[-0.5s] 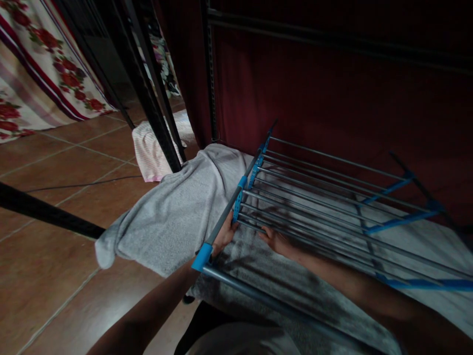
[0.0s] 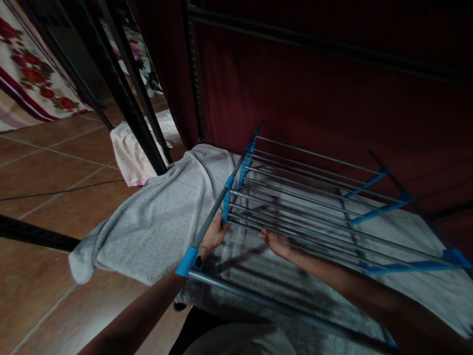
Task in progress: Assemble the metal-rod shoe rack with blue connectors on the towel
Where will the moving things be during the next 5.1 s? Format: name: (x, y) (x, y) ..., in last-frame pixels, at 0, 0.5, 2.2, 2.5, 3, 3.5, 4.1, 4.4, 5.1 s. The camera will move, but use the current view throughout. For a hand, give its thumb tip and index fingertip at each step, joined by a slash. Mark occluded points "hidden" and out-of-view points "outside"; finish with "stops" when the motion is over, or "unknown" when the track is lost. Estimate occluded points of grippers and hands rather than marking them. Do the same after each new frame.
metal shoe rack with blue connectors: (303, 217) (289, 212) (294, 208) (295, 208) (296, 209) (300, 211) (300, 213) (307, 218) (312, 219)
thin gray metal rod: (292, 243) (283, 238) (289, 241) (290, 241) (291, 241) (291, 242) (291, 242) (302, 250) (306, 253)

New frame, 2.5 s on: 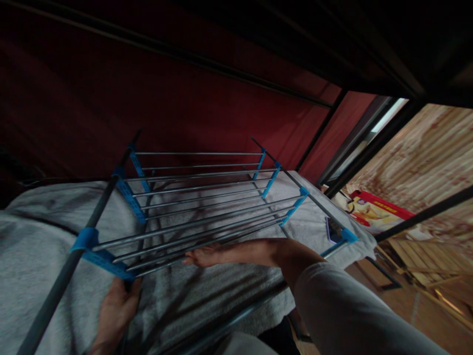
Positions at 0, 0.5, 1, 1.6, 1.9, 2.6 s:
metal shoe rack with blue connectors: (216, 212) (217, 213) (223, 212) (222, 214) (229, 215) (232, 215)
thin gray metal rod: (223, 246) (224, 246) (224, 246) (225, 245) (235, 246) (239, 246)
left hand: (140, 275)/(136, 275) (139, 275)/(136, 273) (149, 277)/(146, 269) (152, 274)/(148, 270) (150, 275)/(149, 266) (149, 277)/(150, 267)

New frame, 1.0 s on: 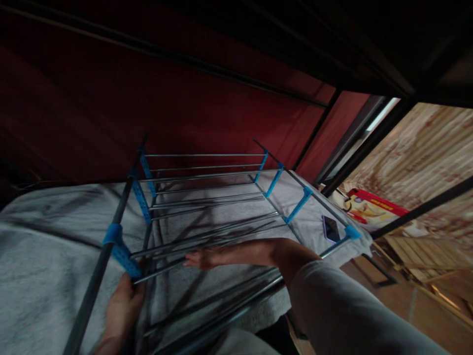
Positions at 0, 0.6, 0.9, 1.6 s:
thin gray metal rod: (222, 247) (223, 247) (233, 248) (237, 248)

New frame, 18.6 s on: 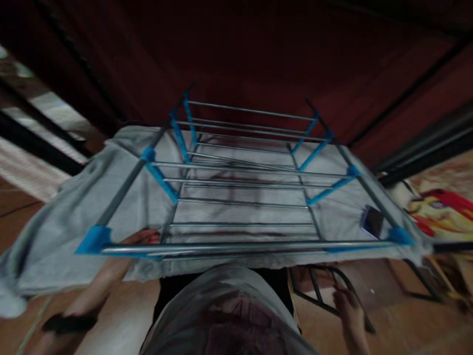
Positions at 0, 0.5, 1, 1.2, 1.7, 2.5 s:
metal shoe rack with blue connectors: hidden (244, 184) (256, 189) stops

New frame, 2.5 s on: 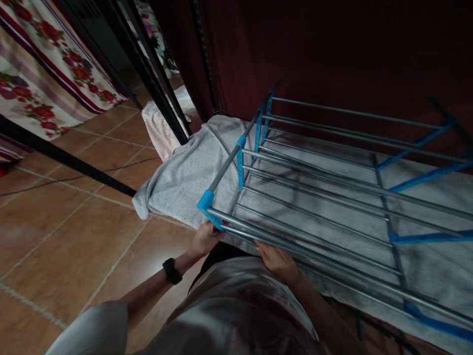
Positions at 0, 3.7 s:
left hand: (222, 233)/(222, 238) (205, 221)/(204, 221)
right hand: (259, 251)/(253, 243) (289, 254)/(284, 238)

